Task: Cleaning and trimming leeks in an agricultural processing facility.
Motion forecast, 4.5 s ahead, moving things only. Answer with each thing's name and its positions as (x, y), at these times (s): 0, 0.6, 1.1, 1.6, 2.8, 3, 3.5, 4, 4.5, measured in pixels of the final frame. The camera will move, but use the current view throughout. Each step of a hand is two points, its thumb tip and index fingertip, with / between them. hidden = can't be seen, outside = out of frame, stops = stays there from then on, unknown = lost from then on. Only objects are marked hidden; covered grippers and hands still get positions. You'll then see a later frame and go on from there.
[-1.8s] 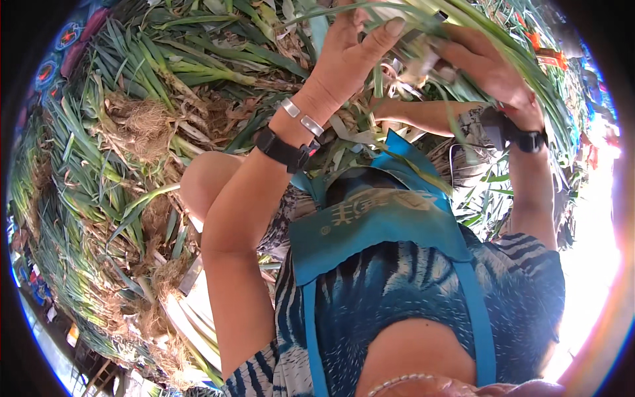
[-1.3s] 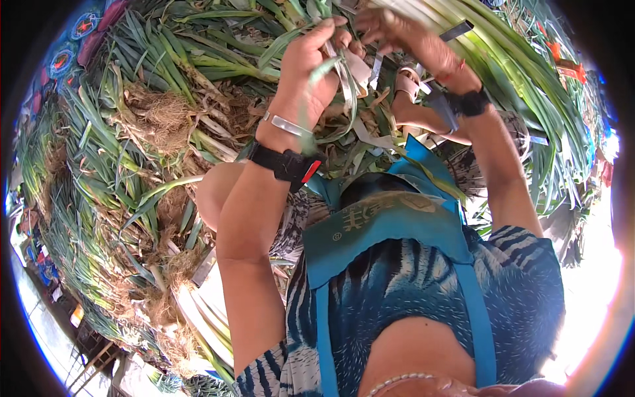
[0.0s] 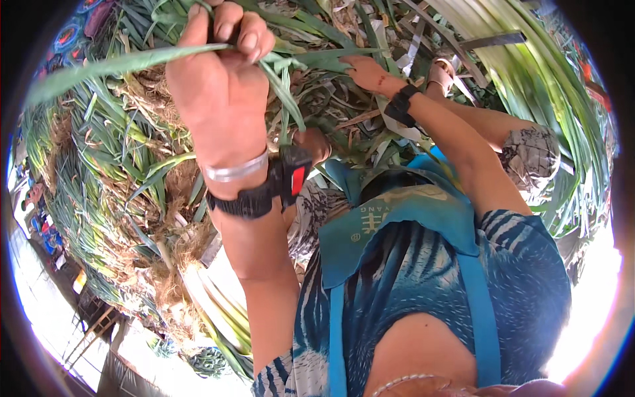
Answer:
bunch of thin green leek leaves: (233, 50) (161, 118) (201, 89) (197, 85) (410, 47) (357, 14) (436, 87) (420, 69) (402, 66)
clump of leek leaf scraps: hidden (357, 118) (316, 63) (362, 119) hidden hidden hidden hidden hidden
left hand: (196, 10)/(219, 3) (91, 129)/(101, 129) (132, 73)/(147, 68) (148, 57)/(175, 35) (394, 35)/(410, 44) (331, 5)/(350, 25) (436, 96)/(406, 93) (424, 63)/(435, 80) (393, 73)/(393, 63)
right hand: (344, 74)/(340, 61) (388, 168)/(384, 166) (332, 78)/(335, 72) (422, 153)/(427, 151) (425, 110)/(375, 62) (369, 116)/(357, 110) (437, 116)/(433, 95) (448, 76)/(433, 75) (412, 103)/(398, 89)

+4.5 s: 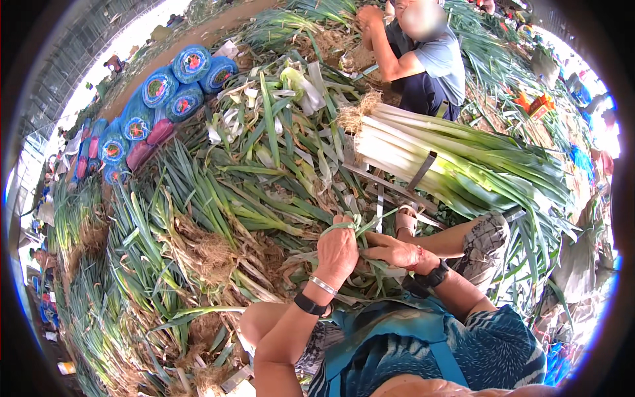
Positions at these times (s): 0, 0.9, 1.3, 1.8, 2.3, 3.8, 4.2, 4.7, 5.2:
bunch of thin green leek leaves: (355, 228) (442, 205) (487, 273) hidden hidden hidden hidden hidden hidden
large leek with roots: (278, 225) (278, 225) (278, 225) (278, 225) (278, 225) (303, 235) (366, 249) (403, 214) (321, 226)
left hand: (351, 235)/(349, 229) (371, 213)/(378, 214) (384, 215)/(388, 219) (383, 226)/(386, 228) (388, 225)/(385, 228) (346, 222)/(353, 222) (377, 238)/(387, 248) (396, 207)/(400, 199) (310, 222)/(307, 218)
right hand: (365, 249)/(358, 244) (451, 212)/(442, 209) (499, 279)/(492, 268) (545, 333)/(547, 321) (415, 225)/(404, 224) (374, 262)/(378, 254) (471, 292)/(470, 285) (493, 278)/(490, 265) (386, 273)/(390, 262)

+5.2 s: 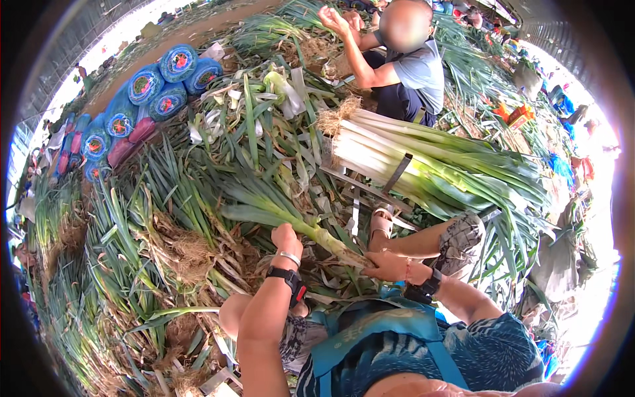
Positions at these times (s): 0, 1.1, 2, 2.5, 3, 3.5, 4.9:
large leek with roots: (298, 225) (290, 205) (302, 225) (287, 210) (296, 223) (310, 209) (271, 222)
left hand: (288, 223)/(285, 218) (269, 194)/(264, 189) (282, 194)/(283, 193) (271, 184)/(268, 178) (282, 207)/(281, 214) (281, 190)/(296, 184) (206, 183)/(215, 175)
right hand: (363, 272)/(367, 261) (347, 245)/(350, 241) (380, 277)/(373, 262) (325, 225)/(330, 213) (316, 247)/(312, 222) (336, 237)/(324, 225) (370, 247)/(365, 247)

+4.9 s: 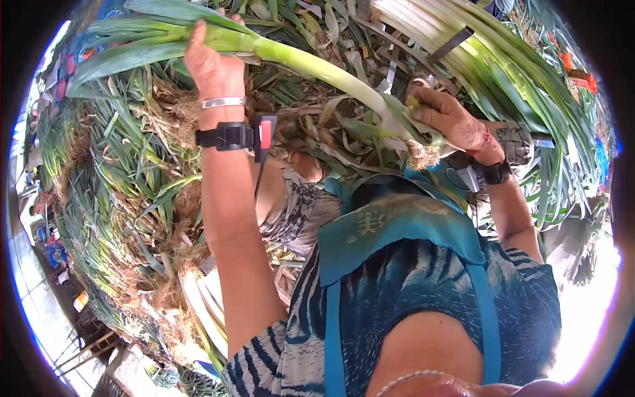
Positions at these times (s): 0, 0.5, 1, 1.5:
large leek with roots: (283, 55) (279, 83) (287, 94) (307, 100)
left hand: (201, 23)/(214, 14) (186, 64)/(201, 54) (198, 73)/(207, 64) (213, 79)/(220, 65)
right hand: (414, 112)/(407, 111) (452, 162)/(444, 155) (455, 184)/(452, 173) (479, 218)/(475, 205)

